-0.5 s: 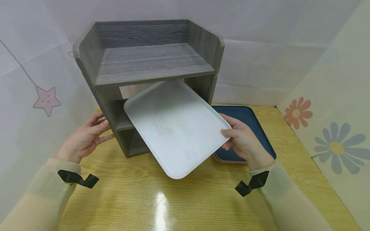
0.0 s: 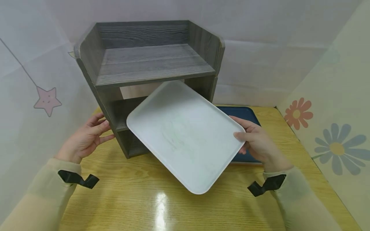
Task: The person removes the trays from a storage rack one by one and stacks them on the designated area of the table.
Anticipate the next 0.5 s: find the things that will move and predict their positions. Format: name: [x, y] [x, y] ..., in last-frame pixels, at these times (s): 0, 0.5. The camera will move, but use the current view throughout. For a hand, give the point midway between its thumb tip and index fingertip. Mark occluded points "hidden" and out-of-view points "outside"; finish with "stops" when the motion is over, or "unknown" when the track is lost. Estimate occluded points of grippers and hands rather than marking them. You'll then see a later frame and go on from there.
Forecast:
white plastic tray: [184, 132] [193, 140]
right hand: [234, 125] [244, 129]

